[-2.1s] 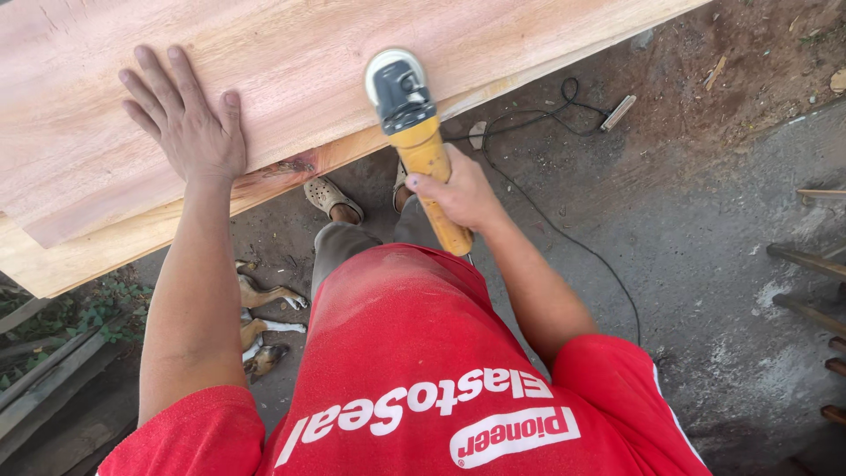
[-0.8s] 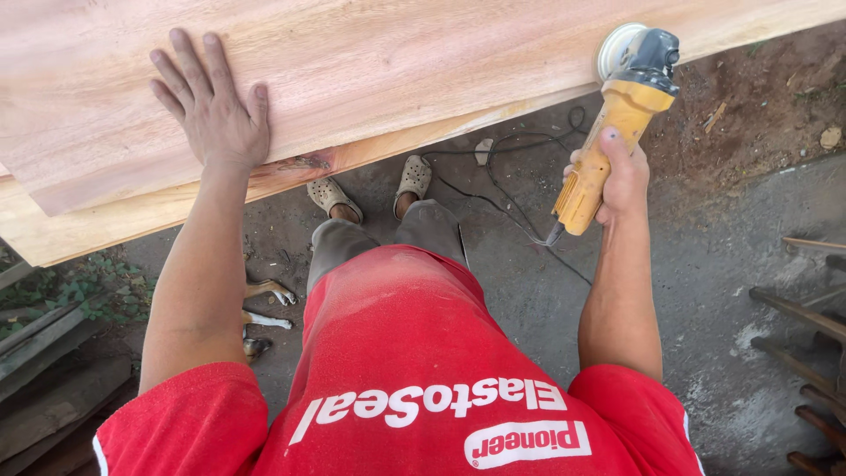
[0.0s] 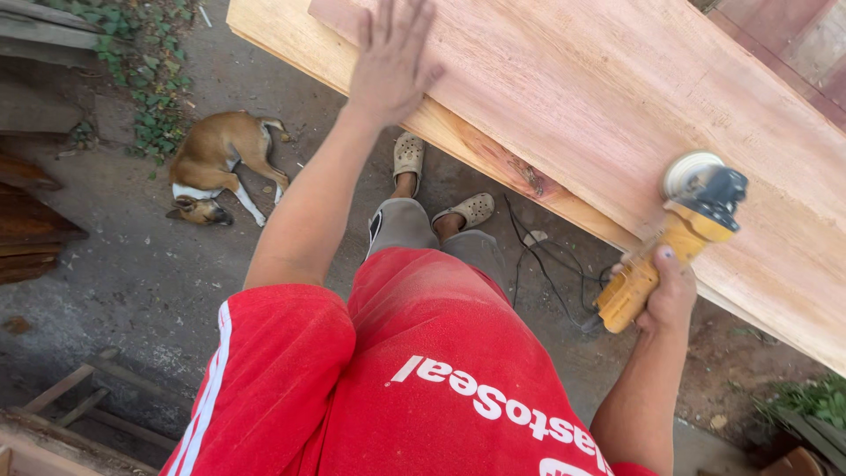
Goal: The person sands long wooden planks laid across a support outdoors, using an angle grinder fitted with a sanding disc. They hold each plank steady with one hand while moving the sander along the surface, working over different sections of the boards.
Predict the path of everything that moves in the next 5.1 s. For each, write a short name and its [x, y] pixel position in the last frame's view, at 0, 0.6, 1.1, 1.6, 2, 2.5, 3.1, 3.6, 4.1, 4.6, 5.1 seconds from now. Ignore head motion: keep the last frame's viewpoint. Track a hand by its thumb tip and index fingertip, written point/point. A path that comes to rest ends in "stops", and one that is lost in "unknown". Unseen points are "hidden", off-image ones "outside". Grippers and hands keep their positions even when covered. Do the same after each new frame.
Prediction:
yellow angle grinder: [674, 239] [498, 146] outside outside outside [586, 51] [583, 52] [704, 172] [658, 162] [577, 121] [470, 31]
long pinkish wooden plank: [634, 139] [603, 83] [574, 50] [583, 46] [639, 57] [686, 109] [700, 150] [650, 149] [621, 140] [668, 127] [637, 87]
left hand: [446, 62]/[427, 1] outside [342, 23]/outside [336, 20]/outside [326, 21]/outside outside outside outside outside outside [346, 20]/outside
right hand: [658, 249]/[646, 242] [481, 163]/[486, 155] [377, 26]/[396, 29] outside outside [567, 55]/[563, 73] [563, 54]/[560, 66] [688, 163]/[671, 168] [637, 164]/[629, 167] [557, 133]/[554, 137] [450, 53]/[462, 59]

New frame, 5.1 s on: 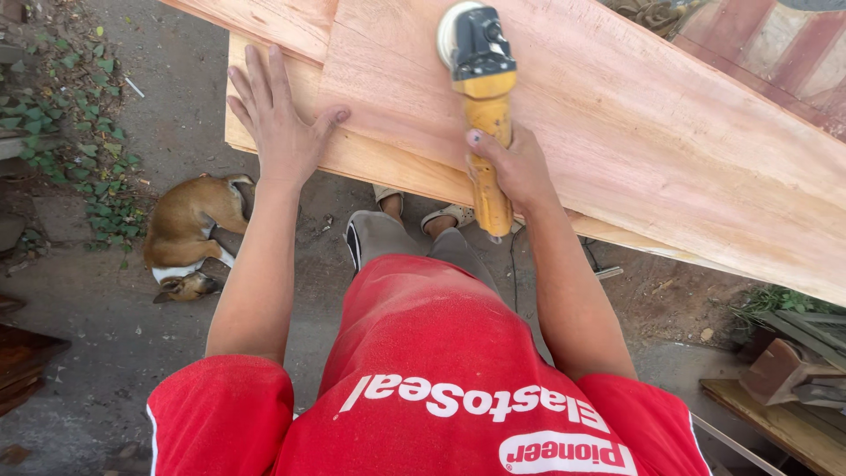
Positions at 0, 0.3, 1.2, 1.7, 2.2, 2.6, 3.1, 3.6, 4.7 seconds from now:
yellow angle grinder: [485, 112] [535, 157] [703, 238] [772, 271] [790, 271] [778, 296] [760, 324] [666, 290] [640, 390]
long pinkish wooden plank: [641, 132] [638, 134] [709, 204] [737, 210] [734, 211] [715, 212] [690, 204] [692, 200] [720, 232]
left hand: [350, 111]/[270, 46] [349, 114]/[274, 39] [620, 105]/[608, 49] [671, 100]/[654, 47] [669, 98]/[648, 45] [667, 98]/[650, 46] [659, 92]/[650, 46] [645, 122]/[638, 65] [639, 378]/[685, 377]
right hand: [475, 139]/[479, 134] [516, 176]/[513, 169] [694, 249]/[681, 243] [763, 274]/[745, 265] [788, 280]/[769, 271] [771, 304]/[757, 291] [749, 328]/[737, 314] [662, 312]/[656, 298] [661, 396]/[643, 373]

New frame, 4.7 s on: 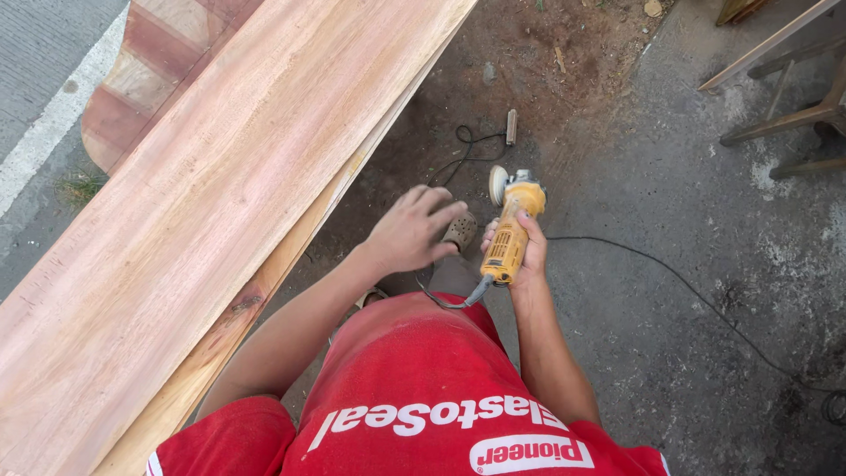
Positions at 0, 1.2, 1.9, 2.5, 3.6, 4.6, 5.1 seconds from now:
yellow angle grinder: [512, 225] [619, 109] [634, 128] [649, 100] [607, 55] [596, 80] [593, 18]
long pinkish wooden plank: [251, 172] [351, 58] [392, 56] outside hidden [306, 83] [312, 74]
left hand: [450, 252]/[462, 204] [405, 74]/[417, 23] [340, 175]/[357, 123] [559, 2]/outside unknown
right hand: [524, 206]/[497, 212] [628, 88]/[600, 99] [643, 109]/[616, 116] [659, 74]/[631, 87] [608, 30]/[587, 47] [599, 67]/[580, 87] [609, 39]/[579, 47]

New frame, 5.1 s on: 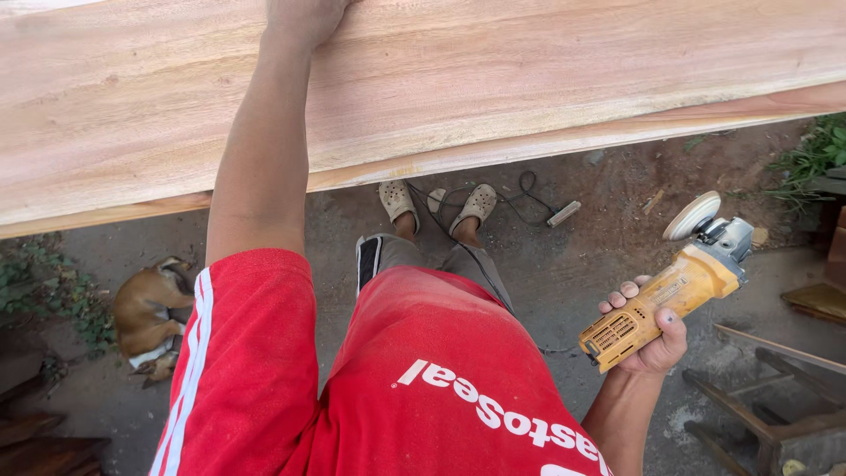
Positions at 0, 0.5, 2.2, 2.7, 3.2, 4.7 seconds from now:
yellow angle grinder: [674, 284] [640, 142] [381, 149] [549, 135] [395, 185] [768, 124]
long pinkish wooden plank: [423, 81] [429, 103] hidden hidden [410, 117] [552, 74]
right hand: [664, 316]/[642, 287] [634, 180]/[609, 152] [377, 177]/[383, 168] [536, 143]/[534, 144] [393, 215]/[401, 202] [748, 139]/[738, 133]

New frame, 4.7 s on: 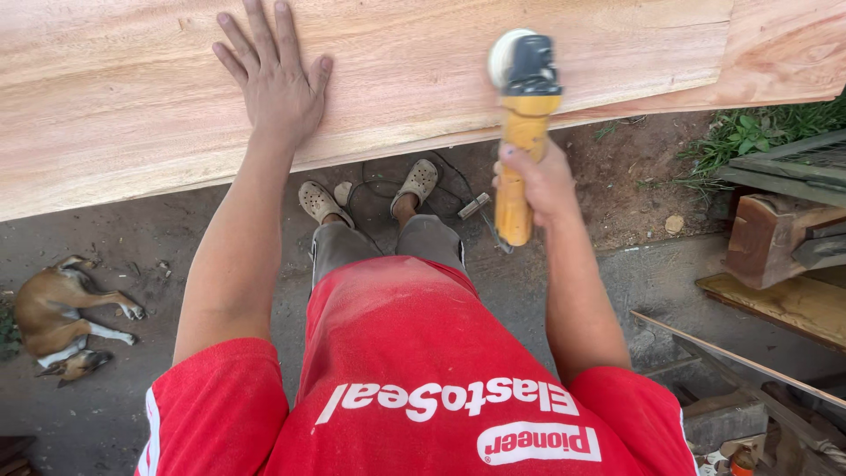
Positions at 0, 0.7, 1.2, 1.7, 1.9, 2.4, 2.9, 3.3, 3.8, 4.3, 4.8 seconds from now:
yellow angle grinder: [525, 132] [670, 121] [612, 133] [513, 114] [506, 137] [503, 278] [481, 316] [492, 313] [506, 316] [513, 339] [496, 299]
long pinkish wooden plank: [357, 73] [369, 64] [313, 35] [313, 35] [313, 35] [205, 49] [217, 78] [258, 80] [271, 89] [278, 103] outside
left hand: [329, 53]/[278, 0] [304, 42]/outside [488, 234]/[506, 199] [489, 239]/[489, 231] [393, 205]/[399, 160] [92, 18]/outside [104, 57]/outside [168, 179]/[185, 133] [145, 180]/[172, 130] outside/[33, 140] outside
right hand: [504, 148]/[505, 140] [654, 124]/[646, 126] [596, 146]/[592, 142] [506, 141]/[493, 127] [500, 159]/[484, 146] [507, 257]/[495, 243] [494, 305]/[487, 286] [510, 296]/[496, 283] [522, 302]/[507, 289] [533, 322]/[516, 309] [515, 286]/[503, 272]

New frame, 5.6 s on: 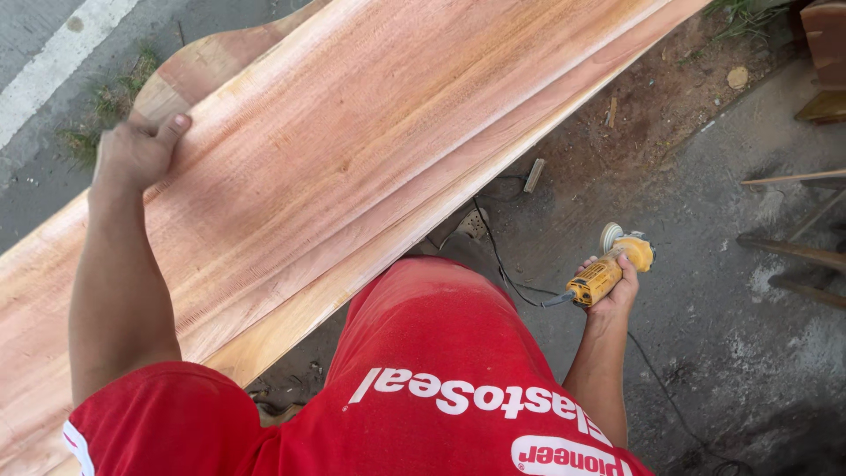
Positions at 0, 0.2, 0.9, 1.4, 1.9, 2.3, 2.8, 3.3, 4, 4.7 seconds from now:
yellow angle grinder: [611, 268] [610, 271] [645, 293] [734, 245] [825, 187] [826, 106] outside [767, 14] outside outside
long pinkish wooden plank: [324, 152] [329, 154] [334, 161] [464, 116] [464, 116] [464, 116] [464, 116] [464, 116] [462, 115] [466, 100]
left hand: [189, 108]/[166, 129] [220, 118]/[188, 141] [263, 133]/[235, 143] [637, 265]/[643, 230] [550, 230]/[543, 210] [734, 228]/[775, 176] [807, 129]/[837, 94] [769, 106]/[767, 51] [486, 57]/[433, 65] [483, 56]/[430, 65]
right hand: [627, 247]/[607, 240] [625, 251]/[608, 244] [670, 281]/[645, 265] [763, 223]/[726, 211] outside/[804, 176] [815, 128]/[788, 105] [830, 40]/[794, 28] [763, 50]/[740, 43] [702, 33]/[697, 20] outside

